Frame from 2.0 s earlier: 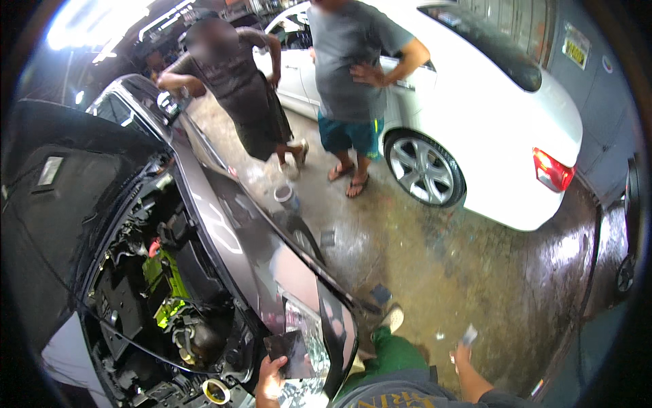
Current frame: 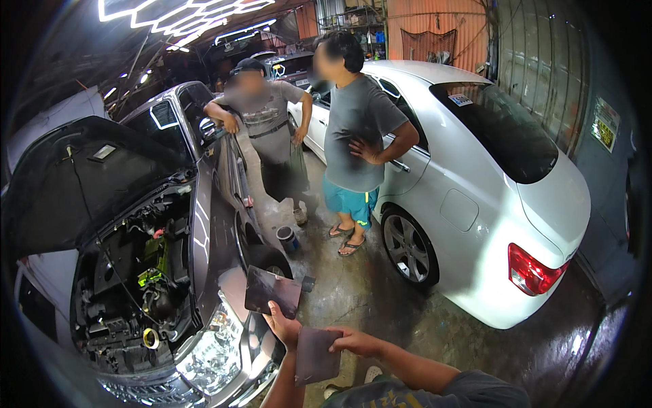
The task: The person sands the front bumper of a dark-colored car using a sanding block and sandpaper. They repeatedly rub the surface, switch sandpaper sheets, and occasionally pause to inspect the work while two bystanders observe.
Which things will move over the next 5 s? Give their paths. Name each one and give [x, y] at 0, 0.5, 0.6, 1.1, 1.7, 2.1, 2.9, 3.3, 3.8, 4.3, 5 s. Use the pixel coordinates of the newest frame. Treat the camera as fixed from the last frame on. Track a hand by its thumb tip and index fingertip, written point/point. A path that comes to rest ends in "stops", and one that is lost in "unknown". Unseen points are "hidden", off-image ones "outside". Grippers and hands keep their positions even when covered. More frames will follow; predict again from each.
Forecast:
dark glossy sandpaper sheet: [272, 292] [279, 333] [298, 347] [354, 369] [347, 364] [340, 362] [378, 377] outside outside outside outside
pinkish-gray sandpaper sheet: [318, 354] [367, 331] [364, 331] [377, 350] [383, 360] [376, 359] outside outside outside outside outside
left hand: [267, 303]/[266, 294] [274, 334]/[274, 322] [287, 346]/[288, 332] [355, 364]/[345, 354] [361, 367]/[351, 364] [349, 369]/[338, 365] outside outside outside outside outside
right hand: [330, 351]/[312, 337] [370, 324]/[368, 306] [364, 322]/[360, 297] [373, 346]/[359, 324] [380, 358]/[375, 334] [375, 355]/[372, 332] [379, 368]/[378, 364] [355, 404]/[354, 406] outside/[371, 407] outside outside

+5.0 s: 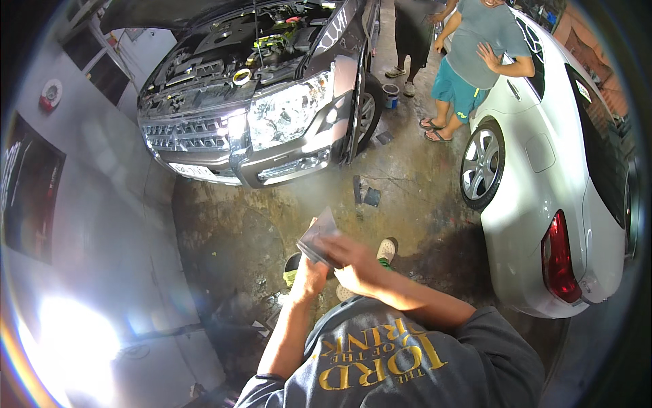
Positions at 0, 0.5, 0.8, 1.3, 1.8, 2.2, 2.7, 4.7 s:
dark glossy sandpaper sheet: [318, 251] [327, 234] [324, 242] [344, 226] [339, 246] [328, 253] [356, 244] [377, 214]
pinkish-gray sandpaper sheet: [319, 230] [313, 242] [310, 247] [330, 247] [333, 230] [330, 228] [341, 244] [339, 260]
left hand: [329, 252]/[319, 231] [329, 253]/[315, 223] [326, 253]/[321, 232] [344, 258]/[331, 230] [352, 264]/[333, 227] [346, 265]/[329, 227] [364, 263]/[349, 228] [319, 260]/[338, 255]
right hand: [331, 274]/[313, 251] [332, 258]/[316, 237] [333, 260]/[318, 234] [341, 253]/[333, 224] [343, 262]/[336, 238] [342, 261]/[338, 240] [354, 247]/[352, 229] [382, 222]/[376, 213]

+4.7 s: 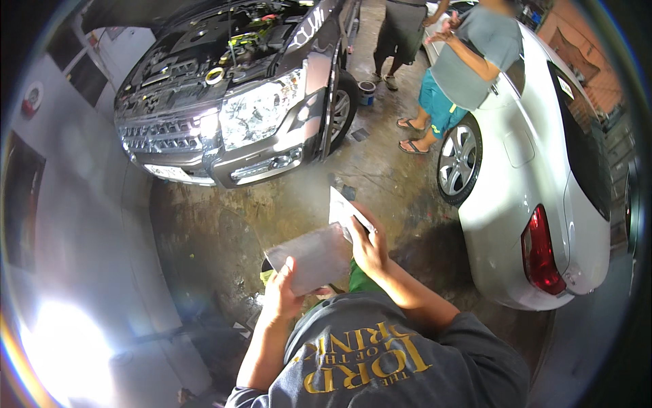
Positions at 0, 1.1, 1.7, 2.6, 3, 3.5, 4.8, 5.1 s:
dark glossy sandpaper sheet: [345, 212] [357, 200] [360, 258] [379, 246] [413, 281] [410, 310] [423, 329] [412, 310]
pinkish-gray sandpaper sheet: [309, 259] [330, 264] [313, 233] [309, 251] [390, 306] [427, 296] [443, 328] [453, 299]
left hand: [287, 259]/[307, 254] [327, 277]/[325, 262] [307, 251]/[313, 230] [296, 272]/[304, 254] [401, 323]/[391, 296] [408, 329]/[414, 309] [419, 346]/[428, 323] [409, 338]/[415, 330]
right hand: [351, 220]/[345, 211] [358, 177]/[361, 172] [363, 241]/[370, 223] [388, 243]/[389, 233] [429, 285]/[426, 281] [468, 326]/[459, 305] [473, 346]/[479, 313] [460, 327]/[453, 310]

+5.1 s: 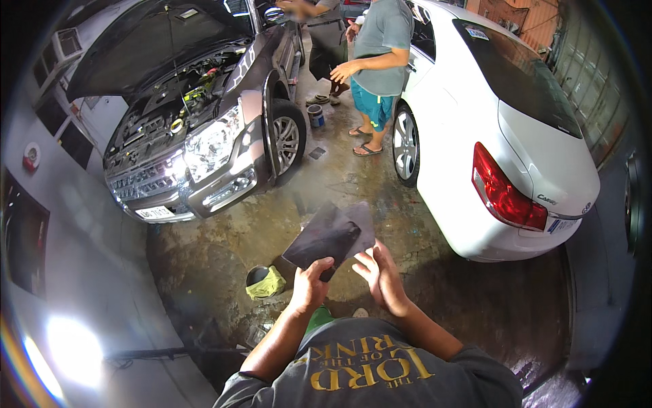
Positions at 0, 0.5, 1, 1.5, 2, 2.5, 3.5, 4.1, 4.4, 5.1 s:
dark glossy sandpaper sheet: [321, 242] [335, 246] [334, 267] [328, 253] [322, 264] [332, 270] [333, 267] [333, 275] [338, 277] [328, 279]
pinkish-gray sandpaper sheet: [358, 224] [327, 291] [350, 261] [325, 291] [328, 275] [347, 262] [347, 256] [346, 252] [350, 248] [348, 265]
left hand: [332, 274]/[331, 261] [336, 271]/[324, 229] [337, 290]/[336, 251] [339, 283]/[337, 253] [338, 286]/[324, 249] [338, 286]/[327, 246] [338, 283]/[331, 249] [336, 291]/[330, 255] [340, 291]/[333, 256] [330, 281]/[322, 256]
right hand: [376, 249]/[369, 238] [340, 307]/[324, 295] [353, 265]/[348, 247] [335, 305]/[321, 293] [334, 285]/[326, 269] [343, 271]/[339, 252] [342, 272]/[336, 252] [344, 259]/[342, 241] [345, 262]/[342, 244] [351, 272]/[343, 252]

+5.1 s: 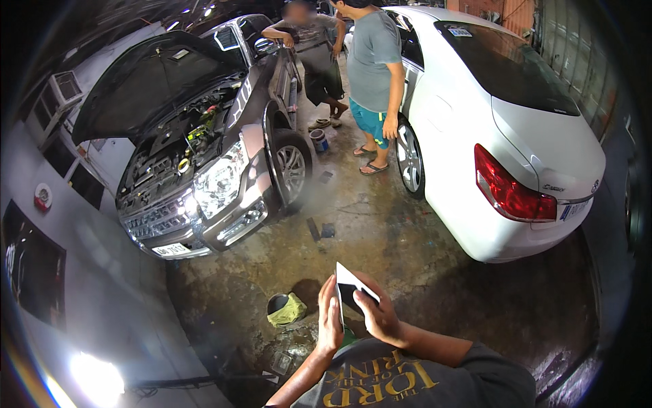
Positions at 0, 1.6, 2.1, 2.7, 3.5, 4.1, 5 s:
dark glossy sandpaper sheet: [339, 302] [342, 301] [341, 291] [338, 312] [331, 319] [329, 267] hidden
pinkish-gray sandpaper sheet: [354, 288] [383, 260] [376, 313] [353, 308] [436, 322] [341, 281] [358, 282]
left hand: [341, 303]/[332, 280] [339, 314]/[339, 309] [340, 303]/[338, 296] [324, 311]/[331, 301] [325, 329]/[323, 314] [341, 300]/[342, 292] [359, 301]/[357, 286]
right hand: [357, 293]/[349, 276] [385, 238]/[391, 226] [371, 294]/[371, 283] [372, 313]/[362, 307] [441, 315]/[444, 309] [374, 274]/[368, 271] [390, 291]/[394, 273]

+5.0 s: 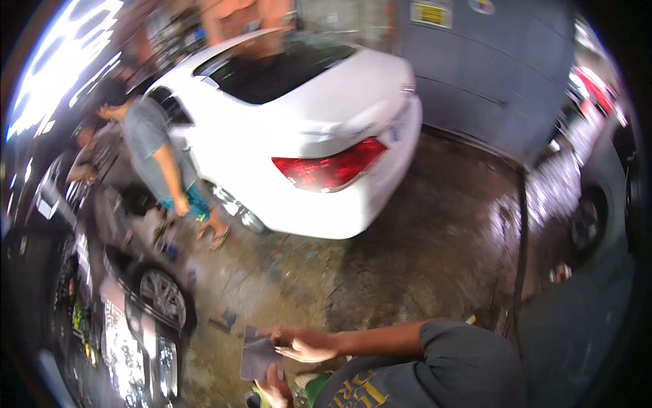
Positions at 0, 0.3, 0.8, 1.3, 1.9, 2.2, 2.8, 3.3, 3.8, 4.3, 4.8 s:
dark glossy sandpaper sheet: hidden hidden hidden hidden [250, 339] [248, 386] [243, 404] [240, 353] [241, 354] [260, 379] [263, 371]
pinkish-gray sandpaper sheet: [259, 355] [279, 335] [264, 349] [249, 372] [261, 382] [245, 385] [237, 381] [263, 393] [244, 400] [227, 394] [241, 367]
left hand: [273, 367]/[262, 358] [289, 335]/[276, 320] [279, 342]/[267, 325] [264, 352]/[252, 335] [258, 388]/[248, 373] [239, 384]/[225, 374] [263, 397]/[233, 374] [261, 401]/[250, 381] [238, 406]/[239, 398] [230, 395]/[224, 392] [261, 398]/[267, 389]
right hand: [281, 346]/[268, 333] [292, 372]/[273, 366] [272, 381]/[256, 372] [254, 372]/[240, 358] [254, 355]/[245, 341] [250, 388]/[235, 374] [246, 399]/[228, 391] [244, 357]/[233, 349] [242, 354]/[232, 339] [242, 364]/[237, 341] [257, 353]/[255, 350]

